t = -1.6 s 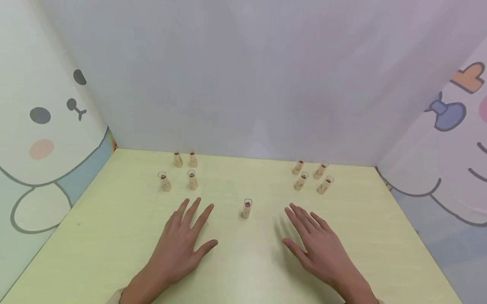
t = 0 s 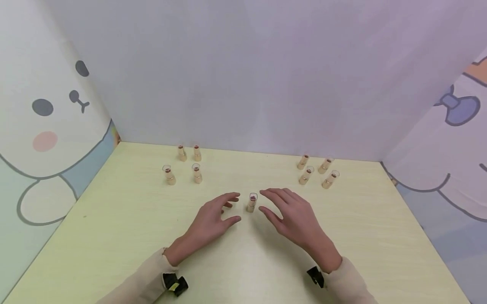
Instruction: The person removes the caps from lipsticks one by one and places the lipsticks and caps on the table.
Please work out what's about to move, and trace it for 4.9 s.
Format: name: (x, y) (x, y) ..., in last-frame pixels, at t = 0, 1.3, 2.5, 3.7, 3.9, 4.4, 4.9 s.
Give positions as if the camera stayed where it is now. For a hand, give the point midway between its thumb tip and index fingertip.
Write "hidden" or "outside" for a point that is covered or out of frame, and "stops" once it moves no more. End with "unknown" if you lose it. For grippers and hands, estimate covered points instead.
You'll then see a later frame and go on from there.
left hand: (240, 208) (252, 210) (247, 209) (248, 204) stops
right hand: (261, 204) (249, 201) (254, 201) stops

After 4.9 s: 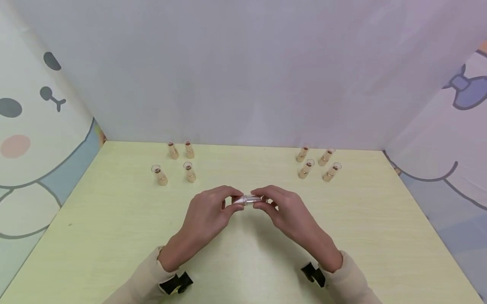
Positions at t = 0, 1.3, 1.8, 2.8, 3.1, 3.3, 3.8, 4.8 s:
clear lipstick cap: (258, 199) (263, 191) (270, 188) (272, 197) stops
right hand: (253, 204) (264, 194) (268, 190) (269, 202) (269, 202) (268, 203) (267, 198) (294, 171)

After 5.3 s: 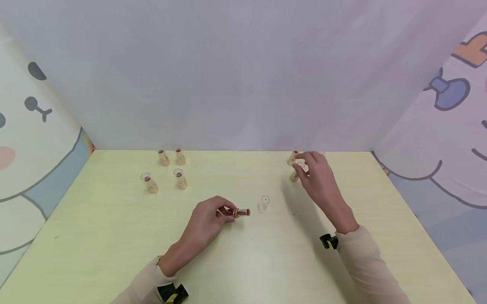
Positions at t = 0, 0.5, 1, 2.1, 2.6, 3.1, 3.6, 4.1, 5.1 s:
gold lipstick tube: (295, 176) (295, 176) (295, 174) (293, 172) (286, 166) (271, 180) (258, 208) (255, 220) (249, 231)
clear lipstick cap: (300, 167) (300, 167) (299, 167) (299, 166) (295, 161) (285, 176) (274, 203) (271, 216) (263, 229)
left hand: (234, 219) (236, 220) (235, 223) (231, 223) (221, 211) (224, 198) (246, 217) (254, 229) (249, 239)
right hand: (297, 163) (296, 163) (295, 167) (295, 165) (293, 163) (281, 178) (270, 207) (268, 220) (262, 242)

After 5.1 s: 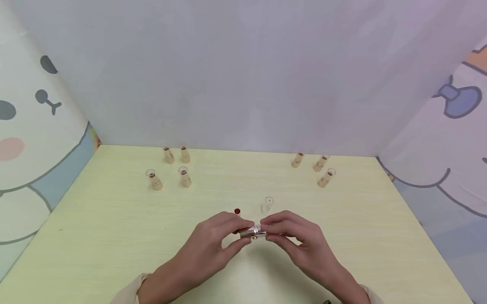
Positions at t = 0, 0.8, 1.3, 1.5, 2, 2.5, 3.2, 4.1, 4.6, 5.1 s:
gold lipstick tube: (253, 231) (252, 229) (251, 230) (248, 233) (248, 233) (248, 234) (249, 233) (243, 220) (241, 217) (240, 215)
clear lipstick cap: (268, 230) (267, 228) (266, 229) (264, 232) (263, 232) (263, 233) (266, 232) (272, 219) (269, 219) (268, 222)
left hand: (253, 240) (250, 236) (250, 238) (251, 242) (251, 240) (251, 242) (250, 239) (240, 228) (239, 225) (237, 224)
right hand: (266, 243) (265, 239) (263, 240) (261, 242) (261, 242) (262, 241) (264, 240) (277, 226) (272, 226) (268, 230)

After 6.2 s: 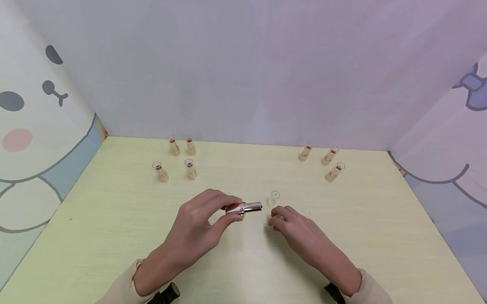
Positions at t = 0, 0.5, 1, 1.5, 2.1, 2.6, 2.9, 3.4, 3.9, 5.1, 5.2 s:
gold lipstick tube: (244, 208) (243, 209) (234, 207) (213, 210) (207, 209) stops
left hand: (242, 216) (240, 215) (231, 213) (214, 216) (210, 214) (208, 211) (208, 213) (207, 214) (208, 216) (201, 210) (199, 208)
right hand: (273, 231) (274, 229) (287, 216) (308, 192) (324, 179) (335, 171) (336, 170) (336, 170) (338, 170) (342, 171) (341, 172)

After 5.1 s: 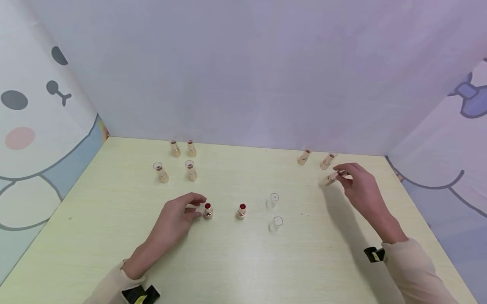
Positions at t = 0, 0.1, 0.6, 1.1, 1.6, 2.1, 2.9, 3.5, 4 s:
gold lipstick tube: (331, 179) (331, 180) (320, 186) (309, 191) (295, 200) (282, 213) (259, 228) (255, 233) (255, 233)
clear lipstick cap: (341, 174) (341, 175) (332, 181) (322, 186) (311, 195) (299, 208) (278, 222) (272, 228) (272, 228)
left hand: (201, 211) (199, 209) (198, 205) (203, 208) (216, 212) (235, 222) (254, 238) stops
right hand: (340, 175) (340, 176) (332, 183) (323, 188) (311, 198) (302, 212) (280, 230) (272, 239) (272, 239)

